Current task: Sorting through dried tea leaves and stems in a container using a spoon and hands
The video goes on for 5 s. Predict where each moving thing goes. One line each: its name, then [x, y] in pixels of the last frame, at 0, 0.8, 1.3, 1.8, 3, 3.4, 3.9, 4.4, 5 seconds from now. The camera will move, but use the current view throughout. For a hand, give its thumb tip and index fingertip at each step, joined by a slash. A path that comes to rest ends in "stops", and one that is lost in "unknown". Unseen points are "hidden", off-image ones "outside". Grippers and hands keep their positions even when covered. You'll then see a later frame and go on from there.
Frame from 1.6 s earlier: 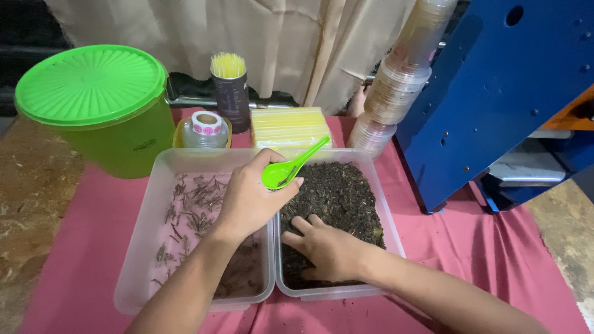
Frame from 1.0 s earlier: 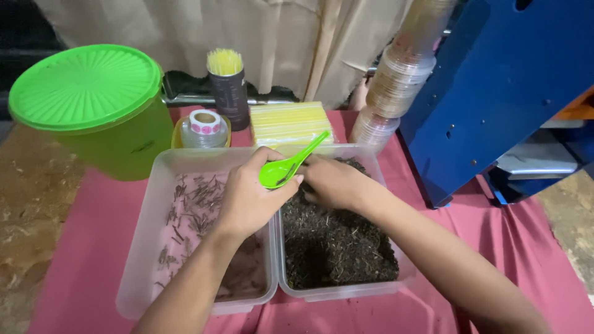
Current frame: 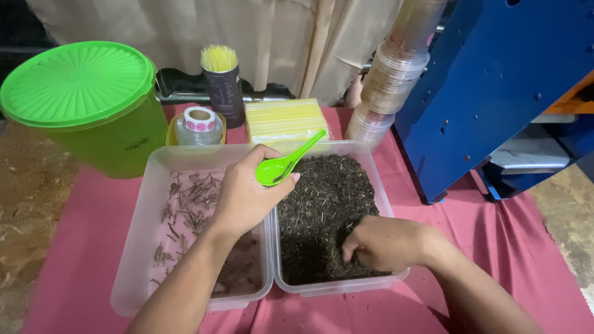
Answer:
right hand: [366, 255]/[345, 263] [341, 231]/[315, 222] [344, 218]/[321, 211] [337, 216]/[319, 210] [327, 208]/[314, 199] [327, 203]/[314, 194] [331, 196]/[317, 185] [327, 192]/[317, 181] [332, 186]/[323, 176]

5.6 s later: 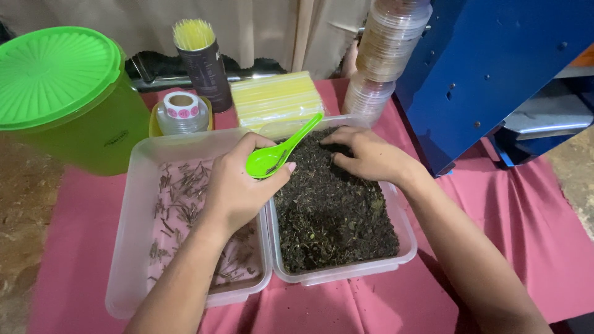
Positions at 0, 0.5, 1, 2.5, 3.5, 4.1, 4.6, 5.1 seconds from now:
right hand: [333, 157]/[321, 146] [338, 154]/[324, 142] [332, 168]/[314, 160] [323, 239]/[307, 249] [335, 268]/[302, 262] [333, 276]/[312, 280] [328, 204]/[298, 198] [319, 190]/[305, 168]

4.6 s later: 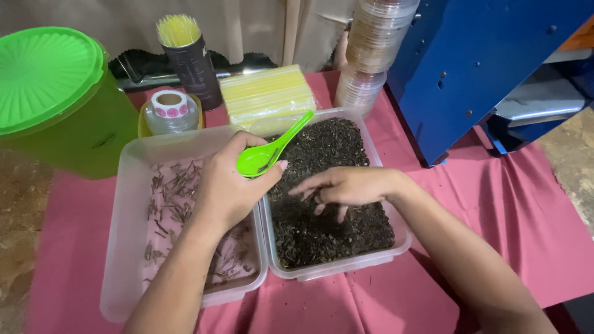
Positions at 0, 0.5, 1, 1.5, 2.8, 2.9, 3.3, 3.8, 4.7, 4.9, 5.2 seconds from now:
green plastic soup spoon: [266, 154] [266, 155] [267, 155] [267, 156] [267, 156] [267, 157] [266, 156] [269, 158] [287, 166] [290, 170] [290, 170]
left hand: [281, 167]/[266, 150] [278, 167]/[265, 152] [281, 169]/[266, 153] [281, 170]/[266, 152] [283, 169]/[268, 150] [283, 170]/[267, 152] [281, 172]/[267, 154] [284, 173]/[269, 153] [282, 181]/[292, 155] [284, 185]/[294, 159] [287, 187]/[291, 162]
right hand: [321, 199]/[290, 194] [311, 185]/[297, 163] [311, 201]/[310, 212] [308, 205]/[313, 210] [316, 188]/[292, 176] [313, 181]/[294, 165] [342, 188]/[323, 178] [358, 203]/[345, 202] [350, 217]/[351, 211] [347, 209]/[351, 206] [346, 191]/[352, 190]

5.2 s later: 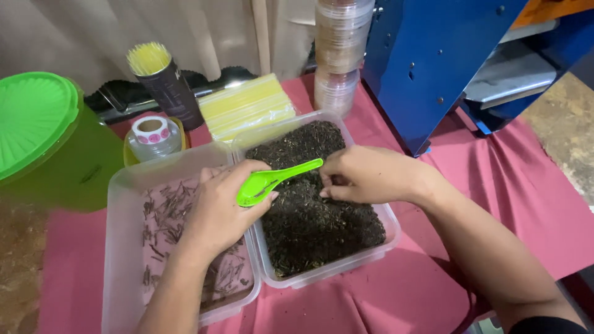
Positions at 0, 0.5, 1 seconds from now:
right hand: [328, 193]/[334, 192] [329, 184]/[335, 190] [309, 227]/[291, 227]

